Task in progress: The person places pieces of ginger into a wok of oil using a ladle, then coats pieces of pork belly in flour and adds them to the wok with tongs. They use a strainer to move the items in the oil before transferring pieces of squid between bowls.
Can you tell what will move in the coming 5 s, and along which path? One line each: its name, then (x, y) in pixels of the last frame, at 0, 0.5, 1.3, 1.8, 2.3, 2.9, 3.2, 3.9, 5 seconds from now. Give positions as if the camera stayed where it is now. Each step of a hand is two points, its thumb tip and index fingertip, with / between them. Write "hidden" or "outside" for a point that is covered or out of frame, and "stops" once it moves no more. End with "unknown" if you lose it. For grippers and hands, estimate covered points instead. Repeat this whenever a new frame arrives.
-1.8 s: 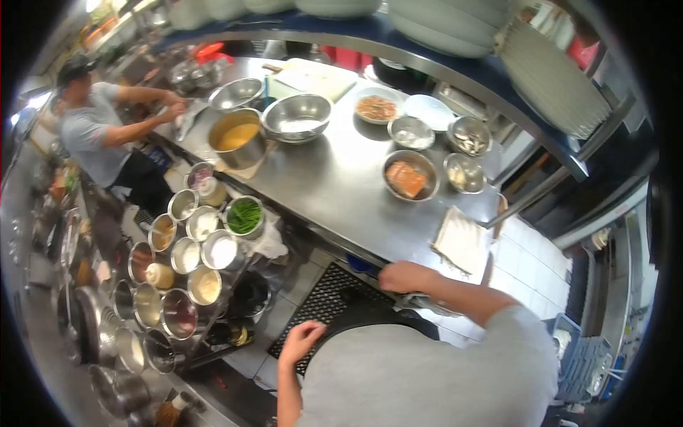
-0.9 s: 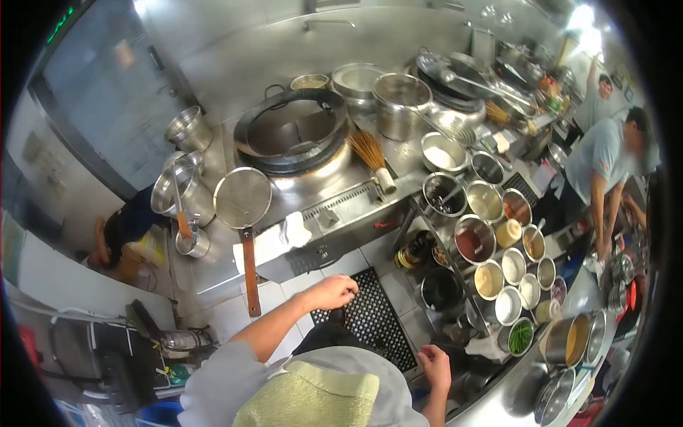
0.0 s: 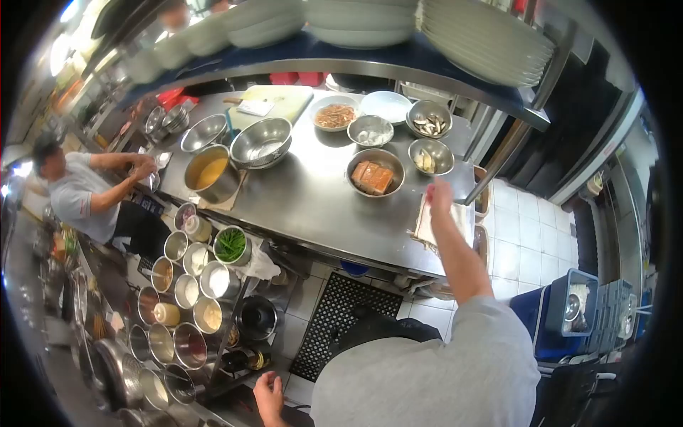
steel bowl for ginger: (431, 157) (435, 158) outside outside outside outside outside outside (319, 195)
pale ginger slices: (425, 161) (427, 160) outside outside outside outside outside hidden hidden
left hand: (279, 380)/(274, 375) (315, 348)/(311, 343) outside outside outside outside outside outside (325, 300)/(327, 297)
right hand: (436, 175)/(433, 180) (454, 171)/(453, 177) (246, 396)/(255, 396) (235, 405)/(240, 404) (226, 404)/(231, 405) (249, 375)/(251, 371) (290, 334)/(292, 333) (321, 313)/(315, 306) (398, 134)/(397, 138)

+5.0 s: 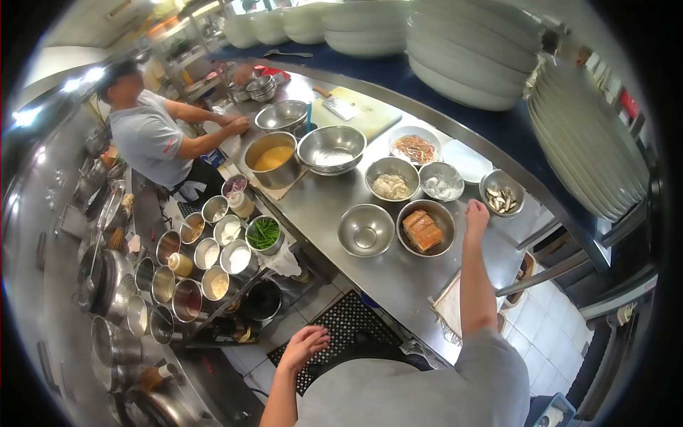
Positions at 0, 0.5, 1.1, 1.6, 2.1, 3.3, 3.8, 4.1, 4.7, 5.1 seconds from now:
steel bowl of flour and coated pieces: (441, 181) (452, 177) (233, 347) outside outside outside outside outside outside outside
metal tongs with black grips: hidden hidden hidden hidden hidden hidden hidden (180, 398) (171, 393) (140, 414)
left hand: (318, 333)/(322, 329) (297, 356)/(299, 355) (224, 393)/(232, 387) outside outside outside outside outside outside outside
right hand: (470, 199)/(468, 202) (473, 181)/(470, 185) (252, 327)/(258, 327) outside outside (187, 397)/(186, 400) (176, 395)/(177, 394) (183, 394)/(181, 392) (181, 392)/(179, 392) (147, 408)/(138, 405)

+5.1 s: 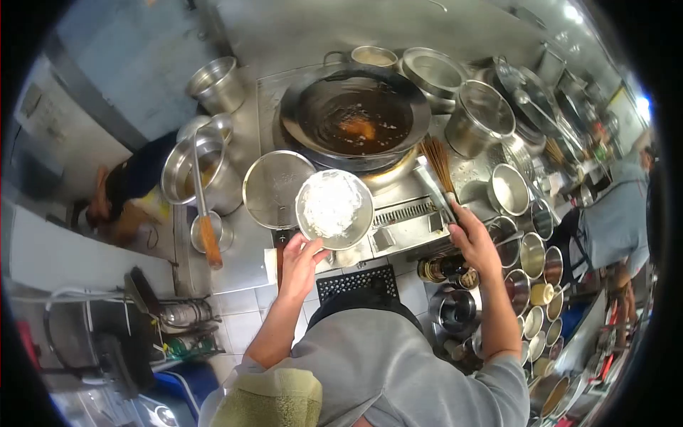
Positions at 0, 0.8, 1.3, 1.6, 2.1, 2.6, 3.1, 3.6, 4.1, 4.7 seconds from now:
steel bowl of flour and coated pieces: (334, 209) (330, 210) (331, 201) (312, 210) (325, 192) (325, 184) (323, 176) (313, 182) (321, 179) (324, 184)
metal tongs with black grips: (435, 190) (338, 187) (357, 128) (351, 101) (355, 162) (353, 149) (392, 77) (380, 107) (379, 121) (373, 150)
flour-coated food piece: hidden hidden hidden hidden hidden (314, 162) (350, 95) hidden hidden hidden
left hand: (318, 240)/(317, 241) (313, 243)/(314, 241) (316, 234)/(315, 231) (301, 245)/(301, 241) (316, 224)/(314, 228) (314, 217)/(314, 218) (314, 205)/(312, 206) (307, 217)/(304, 220) (318, 212)/(313, 218) (316, 218)/(314, 221)
right hand: (451, 227)/(452, 202) (382, 181)/(375, 170) (381, 126)/(381, 121) (388, 104)/(388, 96) (399, 155)/(395, 150) (398, 138)/(391, 133) (426, 77)/(420, 72) (417, 112)/(411, 102) (424, 118)/(417, 107) (402, 151)/(399, 142)

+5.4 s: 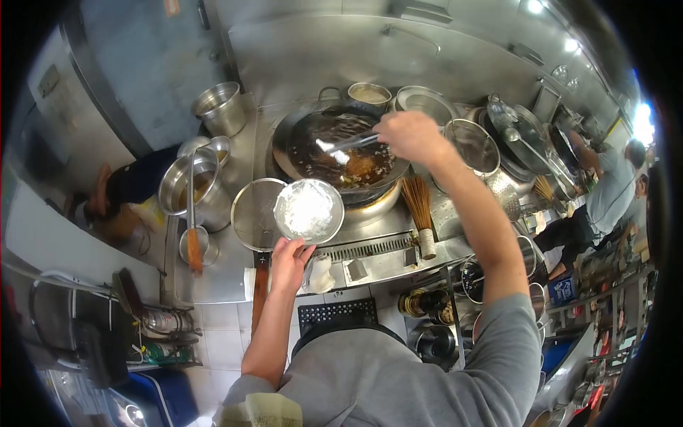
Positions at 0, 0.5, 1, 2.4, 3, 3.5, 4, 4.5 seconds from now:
steel bowl of flour and coated pieces: (308, 211) (323, 236) (425, 358) hidden hidden hidden hidden hidden
metal tongs with black grips: (355, 141) (373, 156) (433, 405) (446, 406) (393, 323) (428, 306) (425, 295) (428, 293)
wooden-handled mesh strainer: (259, 222) (259, 222) hidden (269, 217) (248, 208) (236, 188) (339, 159) (336, 124)
left hand: (300, 241)/(297, 241) (305, 265)/(303, 258) (396, 359)/(408, 350) (259, 338)/(268, 342) (265, 318)/(258, 313) (258, 314)/(254, 313) (272, 277)/(266, 270) (272, 232)/(272, 220)
right hand: (386, 140)/(384, 134) (397, 181)/(404, 168) (415, 418)/(433, 415) (436, 418)/(440, 407) (395, 345)/(396, 335) (432, 326)/(427, 318) (430, 315)/(425, 306) (428, 318)/(427, 313)

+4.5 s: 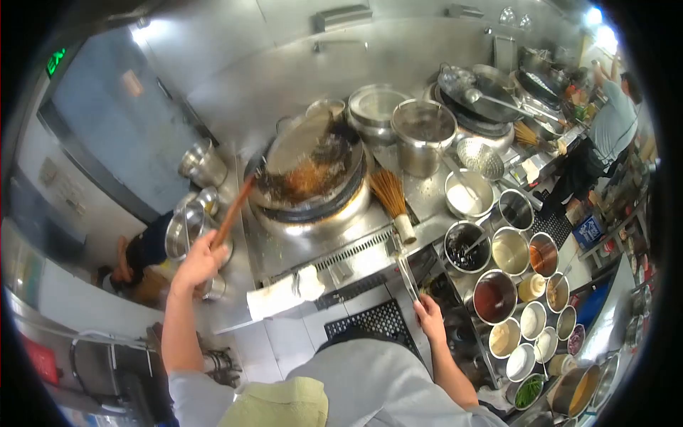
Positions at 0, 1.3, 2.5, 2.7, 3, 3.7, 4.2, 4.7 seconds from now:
metal tongs with black grips: (408, 278) (367, 259) stops
wooden-handled mesh strainer: (292, 149) (247, 160) (274, 185) (267, 189) (266, 192) (264, 194) (253, 198) (259, 194)
steel-handled mesh skimmer: (424, 122) (418, 122) (355, 107) (345, 107) (337, 102) (336, 128) (297, 145) (278, 143)
left hand: (227, 249)/(228, 241) (243, 251)/(237, 235) (246, 263)/(248, 238) (242, 263)/(243, 239) (244, 272)/(242, 247) (266, 281)/(256, 256) (263, 299)/(249, 273) (259, 297)/(248, 275)
right hand: (415, 303)/(415, 298) (447, 174)/(438, 174) (396, 176)/(392, 167) (392, 177)/(388, 165) (392, 178)/(390, 164) (367, 186)/(361, 176) (336, 180)/(331, 176) (325, 184)/(320, 175)

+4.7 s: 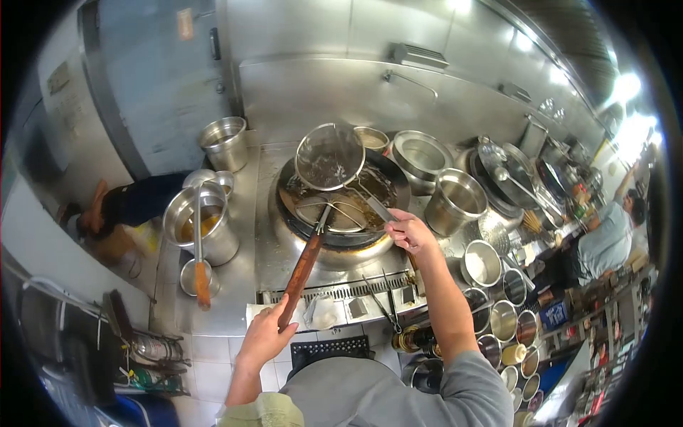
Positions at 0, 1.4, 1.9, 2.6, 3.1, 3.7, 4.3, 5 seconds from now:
steel-handled mesh skimmer: (330, 157) (323, 161) (398, 148) (331, 161) (368, 135) (359, 168) (322, 164) (389, 162)
left hand: (297, 326)/(285, 297) (297, 323)/(286, 297) (299, 317)/(288, 300) (299, 319)/(288, 300) (299, 318)/(287, 302) (296, 317)/(286, 306) (292, 313)/(293, 314) (310, 321)/(280, 288)
right hand: (392, 225)/(385, 213) (391, 222)/(382, 210) (447, 221)/(442, 206) (396, 218)/(386, 208) (432, 217)/(423, 201) (405, 226)/(403, 224) (384, 221)/(380, 217) (433, 225)/(427, 215)

